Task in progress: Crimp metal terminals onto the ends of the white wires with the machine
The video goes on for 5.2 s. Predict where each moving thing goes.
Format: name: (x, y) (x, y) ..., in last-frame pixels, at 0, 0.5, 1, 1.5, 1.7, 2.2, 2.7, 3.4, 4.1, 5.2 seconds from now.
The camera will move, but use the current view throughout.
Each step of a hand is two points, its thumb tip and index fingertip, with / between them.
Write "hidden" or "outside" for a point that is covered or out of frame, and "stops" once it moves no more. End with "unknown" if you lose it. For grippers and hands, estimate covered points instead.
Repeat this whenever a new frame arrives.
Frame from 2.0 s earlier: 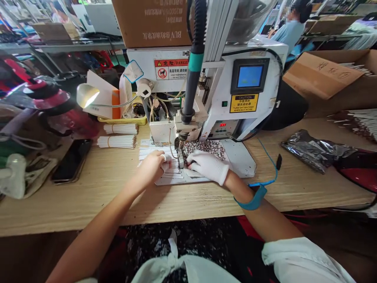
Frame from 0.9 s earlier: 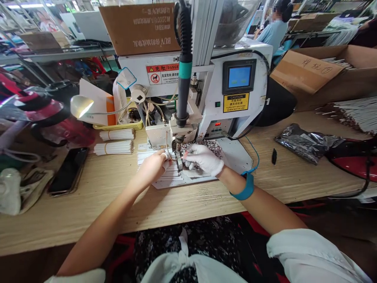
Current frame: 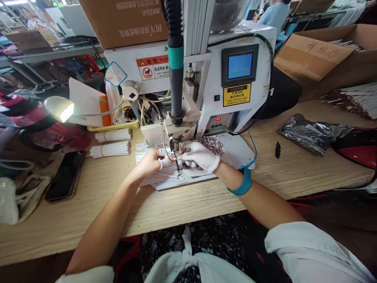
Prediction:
white wire: (166, 158) (167, 159) (166, 158) (167, 182) (165, 204) stops
white wire: hidden hidden hidden hidden hidden (163, 165) (163, 162) (164, 158) (165, 159) (168, 182)
left hand: (175, 162)/(168, 165) (176, 162)/(169, 165) (176, 162)/(169, 165) (172, 182)/(170, 185) (164, 179)/(166, 181) (156, 170)/(161, 173) (170, 165)/(167, 168) (173, 160)/(168, 165) (173, 162)/(171, 165) (170, 185)/(170, 189)
right hand: (179, 158)/(181, 153) (180, 158)/(182, 153) (179, 158)/(182, 152) (191, 148)/(189, 148) (194, 154)/(190, 155) (195, 155)/(192, 156) (186, 150)/(183, 152) (181, 157)/(182, 154) (179, 158)/(181, 154) (194, 150)/(191, 151)

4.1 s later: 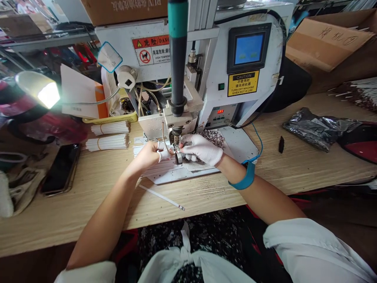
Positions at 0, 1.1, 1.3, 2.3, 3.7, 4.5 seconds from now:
white wire: (164, 152) (166, 176) (170, 184) (164, 192) stops
left hand: (173, 156)/(170, 159) (169, 179)/(169, 183) (169, 189)/(172, 193) (161, 158)/(163, 164) (175, 156)/(171, 161) (175, 154)/(165, 160)
right hand: (179, 152)/(181, 147) (195, 144)/(191, 144) (196, 148)/(190, 150) (189, 144)/(186, 143) (180, 151)/(178, 145) (179, 151)/(178, 145)

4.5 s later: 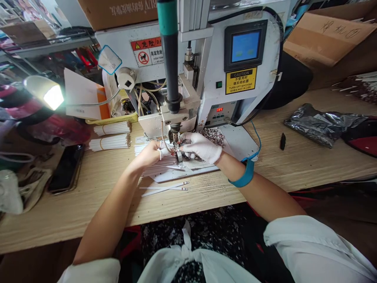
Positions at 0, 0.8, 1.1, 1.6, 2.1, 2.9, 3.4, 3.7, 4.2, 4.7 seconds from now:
white wire: (165, 189) (165, 189) (165, 189) (169, 190) (173, 190) (164, 189) stops
white wire: (165, 151) (165, 151) (157, 171) (148, 190) (249, 187) (197, 203) (162, 175) (160, 166) (162, 151) (163, 150)
metal tweezers: (203, 167) (203, 167) (198, 167) (176, 217) (226, 197) (202, 189) (201, 168) stops
left hand: (174, 152)/(165, 158) (174, 152)/(170, 158) (170, 157)/(162, 164) (154, 184)/(154, 190) (170, 191)/(173, 190) (195, 184)/(196, 186) (174, 171)/(170, 179) (171, 165)/(164, 172) (171, 154)/(170, 157) (174, 153)/(167, 158)
right hand: (179, 149)/(178, 144) (179, 149)/(182, 142) (183, 162)/(184, 162) (165, 228)/(164, 227) (236, 191)/(226, 182) (187, 193)/(190, 201) (203, 159)/(201, 159) (198, 155)/(198, 158) (179, 149)/(180, 145) (179, 150)/(180, 145)

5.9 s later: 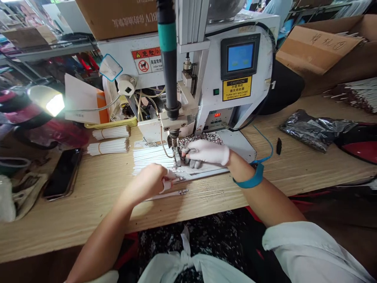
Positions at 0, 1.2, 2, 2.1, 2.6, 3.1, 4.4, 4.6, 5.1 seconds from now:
white wire: (166, 181) (164, 190) stops
left hand: (169, 181)/(168, 186) (166, 158)/(166, 160) (174, 160)/(172, 163) stops
right hand: (188, 154)/(184, 153) (185, 153)/(184, 156) (184, 151)/(181, 150) (187, 148)/(184, 148) (192, 145)/(189, 147) (188, 148)/(186, 149) (178, 153)/(177, 150) stops

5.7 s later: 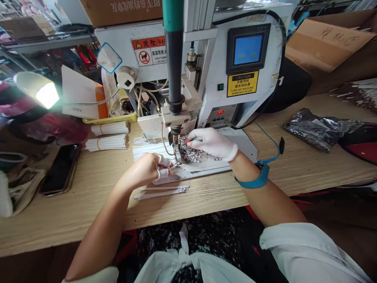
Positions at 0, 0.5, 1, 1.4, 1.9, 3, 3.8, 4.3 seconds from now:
white wire: (163, 167) (164, 191) (164, 191) (164, 191) (164, 191) (173, 179) (167, 201) (167, 201)
white wire: hidden (162, 161) (162, 157) (163, 155) (163, 154) (172, 173) (165, 190) (165, 190)
white wire: hidden hidden hidden hidden hidden hidden (163, 162) (162, 155)
left hand: (167, 169)/(167, 171) (157, 166)/(163, 169) (169, 159)/(166, 162) (173, 157)/(168, 161) (177, 157)/(169, 161) (169, 180)/(171, 183) (161, 167)/(167, 169) (173, 156)/(166, 161)
right hand: (189, 143)/(187, 143) (193, 153)/(191, 155) (183, 145)/(185, 145) (179, 152)/(181, 148) (178, 152)/(181, 148) (191, 150)/(186, 148) (184, 148)/(186, 148) (179, 151)/(178, 147)

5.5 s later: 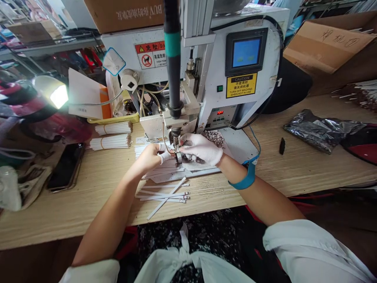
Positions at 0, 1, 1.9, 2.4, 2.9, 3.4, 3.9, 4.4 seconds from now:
white wire: (164, 153) (164, 196) stops
white wire: hidden (164, 159) (164, 156) (164, 153) stops
left hand: (175, 155)/(171, 158) (164, 162)/(166, 165) (172, 158)/(168, 162) (176, 155)/(169, 159) stops
right hand: (180, 148)/(181, 145) (187, 151)/(187, 152) (182, 149)/(182, 146) stops

